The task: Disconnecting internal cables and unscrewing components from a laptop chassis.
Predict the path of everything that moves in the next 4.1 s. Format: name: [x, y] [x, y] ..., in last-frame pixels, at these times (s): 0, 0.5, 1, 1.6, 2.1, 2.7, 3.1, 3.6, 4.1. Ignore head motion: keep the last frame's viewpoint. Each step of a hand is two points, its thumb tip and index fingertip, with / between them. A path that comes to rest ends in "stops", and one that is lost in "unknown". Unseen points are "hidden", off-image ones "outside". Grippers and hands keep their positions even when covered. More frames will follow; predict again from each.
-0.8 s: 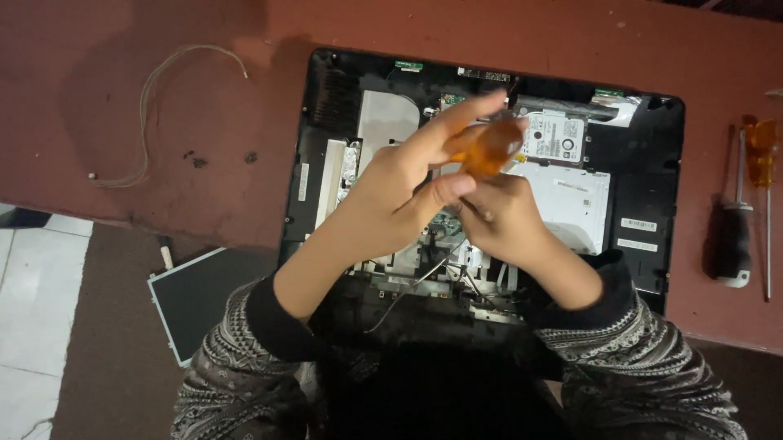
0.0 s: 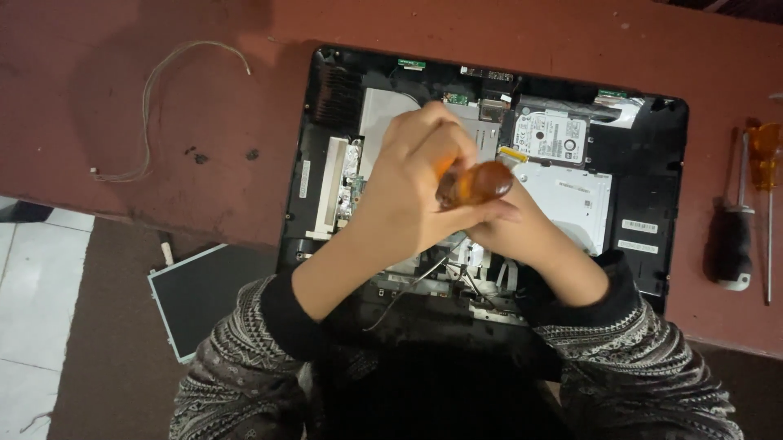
orange-handled screwdriver: [467, 187] [461, 187] [492, 165] [476, 193] [409, 166] [186, 207] [178, 241] [196, 271] [230, 287]
silver metal shield plate: [416, 144] [416, 144] [416, 144] [416, 144] [416, 144] [407, 144] [394, 118] [396, 153] [306, 168]
left hand: [516, 224]/[465, 172] [488, 205]/[459, 186] [474, 175]/[499, 121] [505, 264]/[512, 130] [459, 166]/[444, 158] [149, 172]/[178, 198] [142, 208]/[169, 228] [158, 234]/[213, 261] [230, 261]/[247, 255]
right hand: [454, 207]/[453, 211] [461, 213]/[452, 223] [465, 197]/[458, 206] [448, 209]/[434, 199] [432, 215]/[440, 193] [418, 202]/[421, 166] [417, 187]/[428, 139] [420, 206]/[425, 154] [405, 210]/[388, 162]

